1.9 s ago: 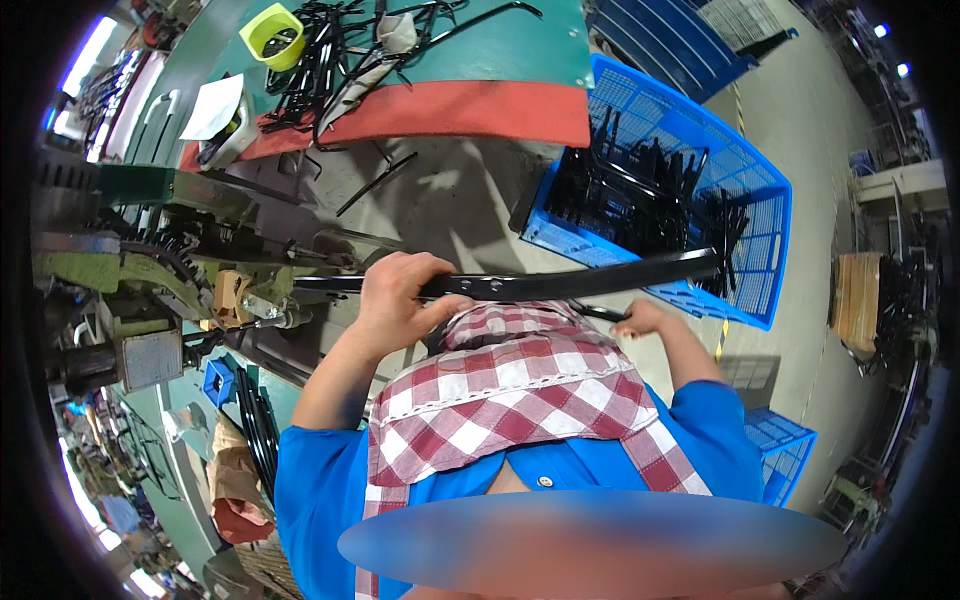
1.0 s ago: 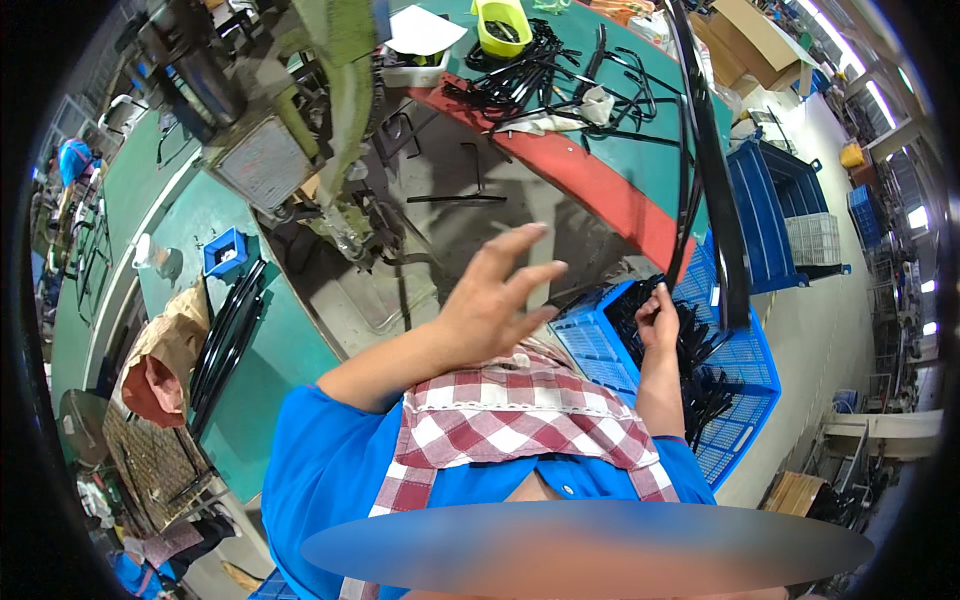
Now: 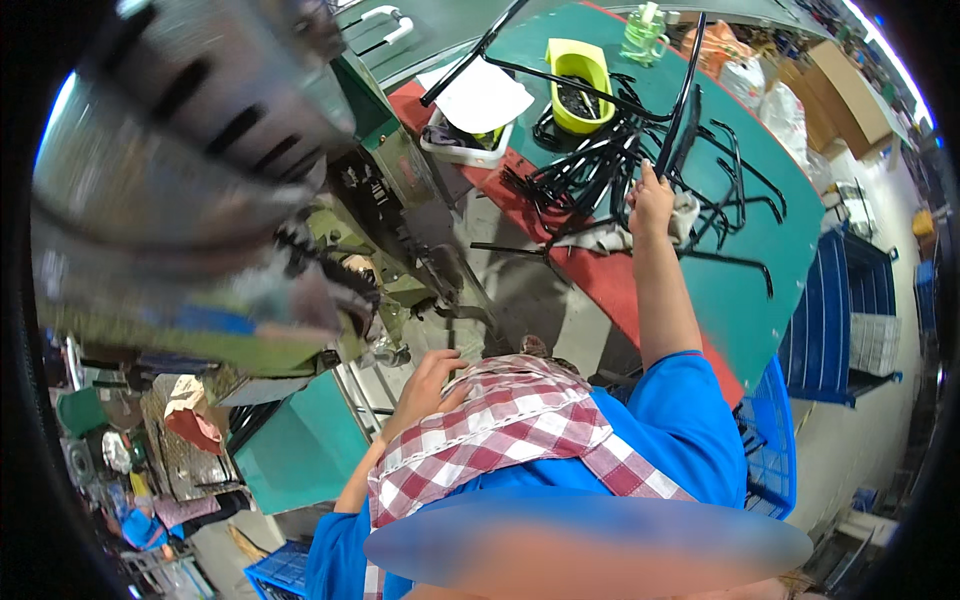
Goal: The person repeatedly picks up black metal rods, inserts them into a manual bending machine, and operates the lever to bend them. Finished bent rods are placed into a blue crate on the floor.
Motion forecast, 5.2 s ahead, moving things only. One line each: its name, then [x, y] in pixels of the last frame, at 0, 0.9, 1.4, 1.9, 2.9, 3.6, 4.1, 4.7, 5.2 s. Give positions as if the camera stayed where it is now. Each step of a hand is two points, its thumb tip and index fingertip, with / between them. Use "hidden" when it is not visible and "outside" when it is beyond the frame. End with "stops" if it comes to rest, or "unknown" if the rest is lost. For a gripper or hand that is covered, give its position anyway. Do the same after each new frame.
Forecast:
black tube frame with crossbar: [585, 90] [543, 99] hidden hidden hidden hidden hidden hidden hidden
curved glossy black tube: hidden hidden [250, 433] [250, 433] [250, 433] [250, 433] [250, 433] [253, 432] [282, 438]
short black metal link: hidden hidden hidden [388, 358] [387, 371] [405, 356] [405, 369] [385, 382] [385, 379]
left hand: [468, 389]/[463, 364] [446, 377]/[437, 357] [392, 439]/[387, 422] [367, 397]/[365, 394] [365, 303]/[366, 305] [374, 375]/[375, 364] [325, 387]/[317, 375] [280, 408]/[278, 401] [341, 416]/[327, 408]
right hand: [646, 162]/[648, 177] [565, 162]/[588, 151] [397, 341]/[385, 332] [394, 366]/[391, 356] [385, 378]/[383, 373] [417, 377]/[409, 358] [417, 376]/[415, 368] [393, 389]/[390, 383] [400, 391]/[387, 376]

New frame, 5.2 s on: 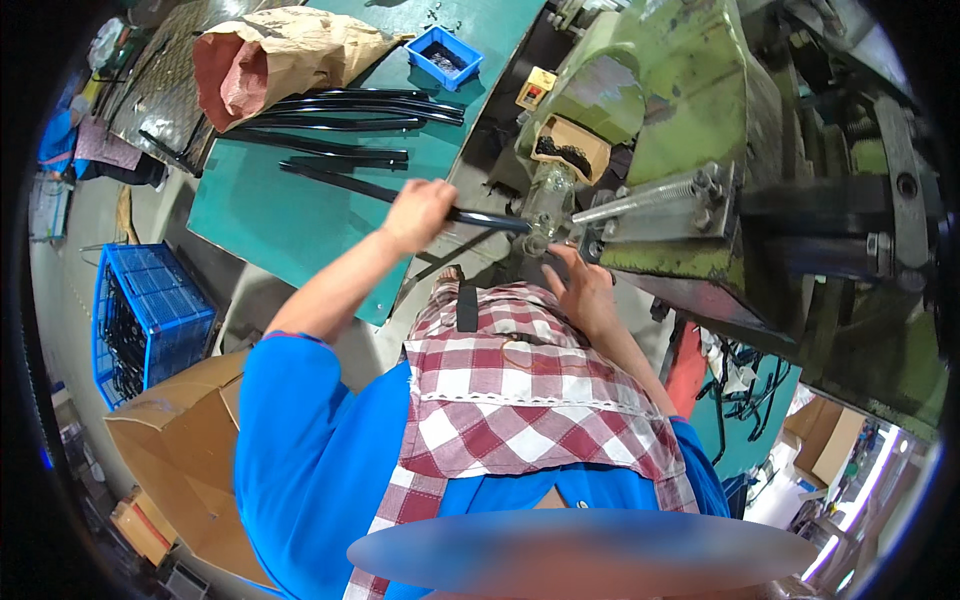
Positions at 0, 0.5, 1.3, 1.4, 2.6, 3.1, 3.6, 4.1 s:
curved glossy black tube: [408, 201] [496, 255] [512, 254] [512, 253] [537, 215] [533, 209] [529, 224] [528, 234]
left hand: [448, 224]/[448, 204] [471, 253]/[468, 241] [509, 270]/[505, 253] [510, 269]/[504, 252] [555, 226]/[554, 220] [562, 236]/[562, 229] [567, 247]/[564, 239] [543, 241]/[527, 237]
right hand: [552, 277]/[561, 254] [594, 304]/[607, 285] [625, 309]/[637, 294] [624, 309]/[636, 294] [663, 297]/[655, 303] [663, 303]/[659, 310] [668, 304]/[666, 315] [650, 298]/[653, 300]

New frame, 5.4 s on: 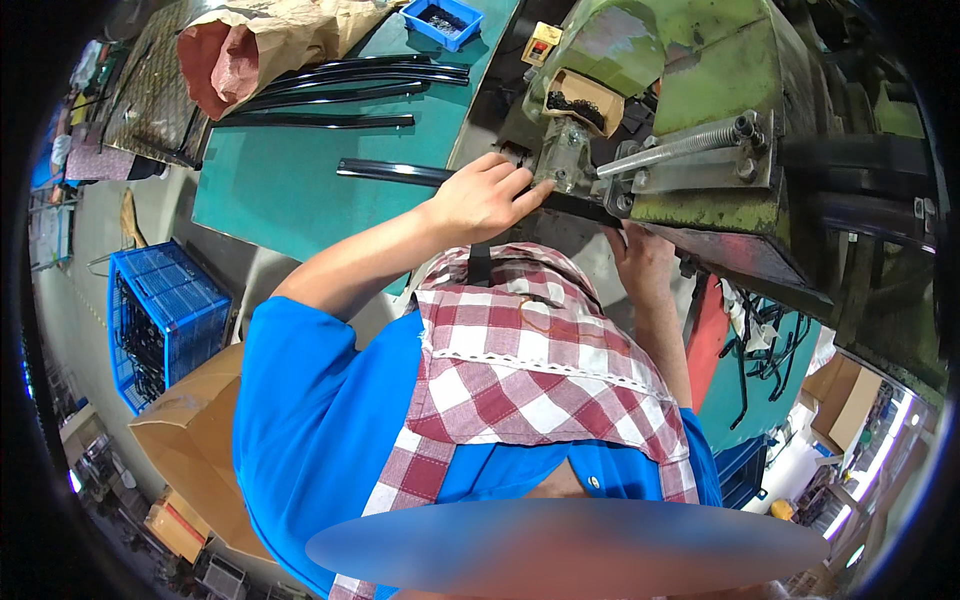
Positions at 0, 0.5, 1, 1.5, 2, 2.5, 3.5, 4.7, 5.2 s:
curved glossy black tube: [525, 195] [527, 214] [533, 180] [527, 173] [531, 175] [532, 182] [529, 176] [509, 156] [500, 145]
short black metal link: hidden hidden hidden hidden hidden hidden [579, 196] [514, 181] hidden
left hand: [514, 207]/[549, 185] [551, 230]/[541, 211] [571, 190]/[563, 182] [582, 193]/[569, 186] [575, 200]/[568, 198] [560, 194]/[526, 187] [573, 208]/[567, 195] [520, 194]/[510, 164] [490, 185]/[490, 167]
right hand: [606, 229]/[618, 207] [585, 248]/[595, 224] [597, 215]/[610, 189] [598, 219]/[624, 189] [594, 226]/[626, 192] [571, 228]/[595, 203] [576, 216]/[587, 193] [582, 195]/[594, 176] [588, 186]/[601, 173]

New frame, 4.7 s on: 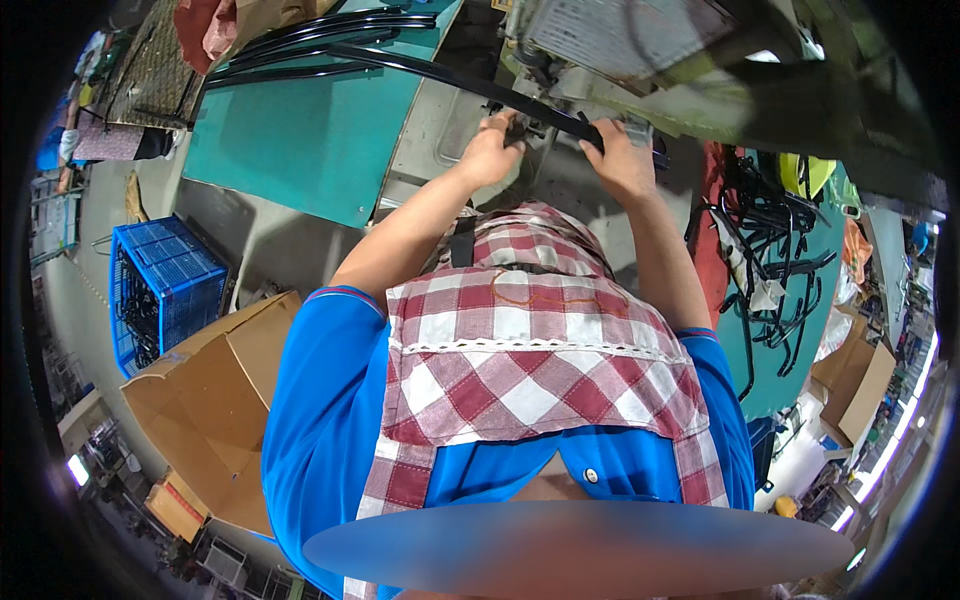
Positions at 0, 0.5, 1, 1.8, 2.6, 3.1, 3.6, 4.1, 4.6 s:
curved glossy black tube: [502, 96] [494, 78] [531, 211] [537, 196] [487, 193] [451, 187] [403, 163] [372, 134] [372, 134]
short black metal link: hidden hidden hidden hidden [834, 296] [841, 294] [701, 224] [626, 207] [592, 154]
left hand: [520, 144]/[509, 113] [484, 129]/[483, 109] [497, 212]/[490, 206] [495, 198]/[495, 186] [471, 198]/[465, 184] [460, 201]/[443, 184] [404, 177]/[402, 158] [578, 198]/[583, 185] [573, 150]/[579, 146]
right hand: [587, 146]/[600, 126] [592, 132]/[606, 118] [596, 218]/[600, 200] [716, 253]/[721, 254] [834, 296]/[827, 289] [843, 276]/[843, 287] [695, 224]/[704, 229] [622, 210]/[629, 210] [587, 160]/[584, 159]

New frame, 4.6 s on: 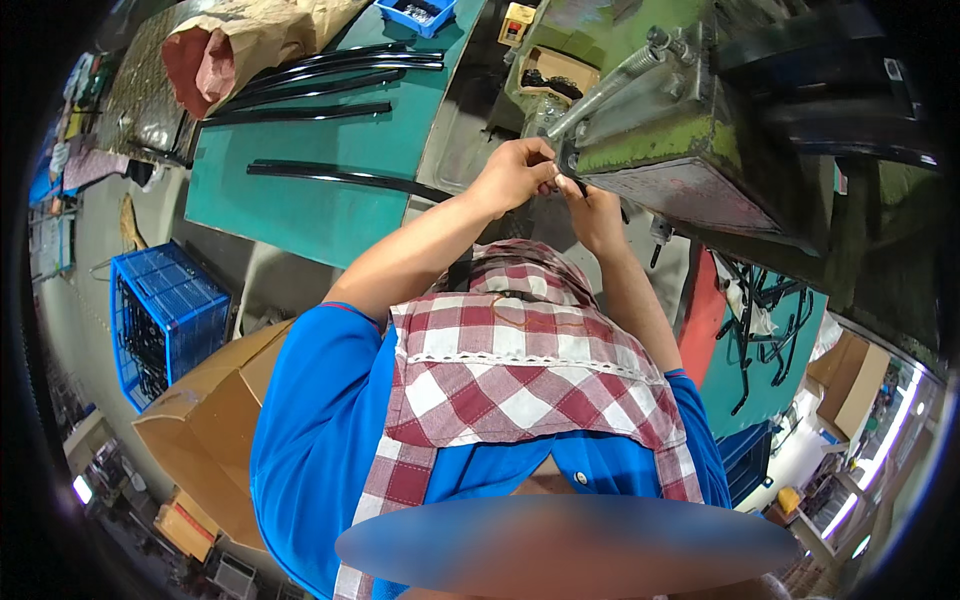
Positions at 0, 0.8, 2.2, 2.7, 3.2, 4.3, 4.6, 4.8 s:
curved glossy black tube: [294, 114] [307, 112] [502, 151] [503, 141] [502, 146] [496, 151] [487, 156] [478, 153]
short black metal link: [570, 177] [597, 196] [549, 185] [549, 185] [549, 185] hidden hidden hidden
left hand: [551, 175]/[557, 170] [360, 114]/[363, 107] [535, 166]/[534, 159] [549, 156]/[550, 149] [535, 165]/[512, 155] [515, 168]/[499, 166] [518, 167]/[501, 167] [511, 164]/[491, 166]
right hand: [566, 183]/[563, 182] [593, 205]/[597, 200] [647, 233]/[665, 214] [656, 232]/[672, 212] [637, 237]/[653, 222] [581, 197]/[586, 172] [565, 196]/[577, 178] [551, 189]/[562, 167]

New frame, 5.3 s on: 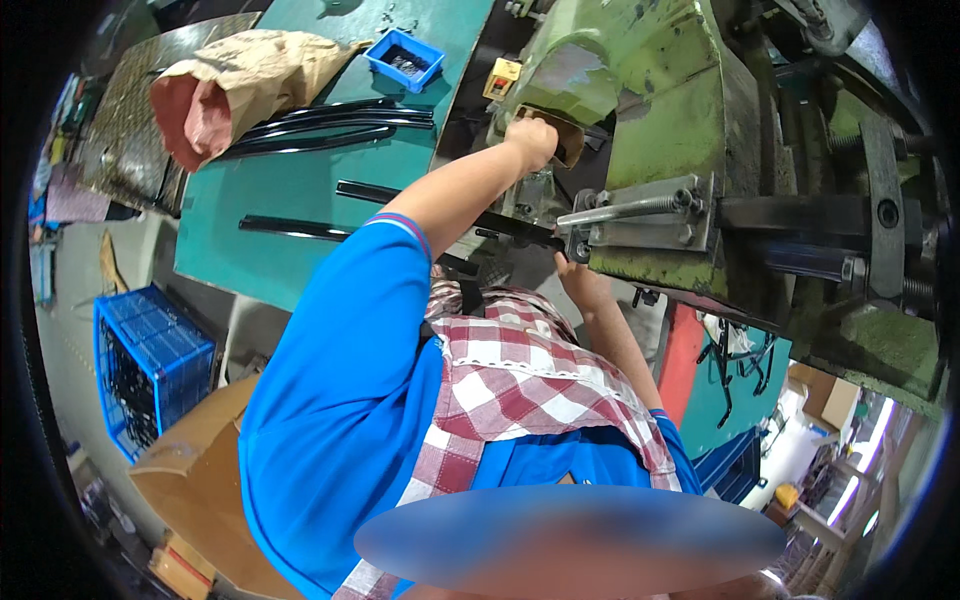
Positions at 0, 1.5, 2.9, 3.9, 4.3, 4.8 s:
curved glossy black tube: [495, 223] [499, 252] [483, 229] [470, 224] [480, 227] [503, 227]
left hand: [542, 148]/[541, 146] [549, 225]/[545, 216] [554, 237]/[544, 228] [531, 232]/[515, 224] [530, 237]/[514, 238] [540, 260]/[524, 231]
right hand: [553, 255]/[568, 231] [584, 273]/[585, 252] [562, 243]/[567, 228] [536, 235]/[545, 218] [554, 256]/[553, 239] [572, 248]/[576, 231]

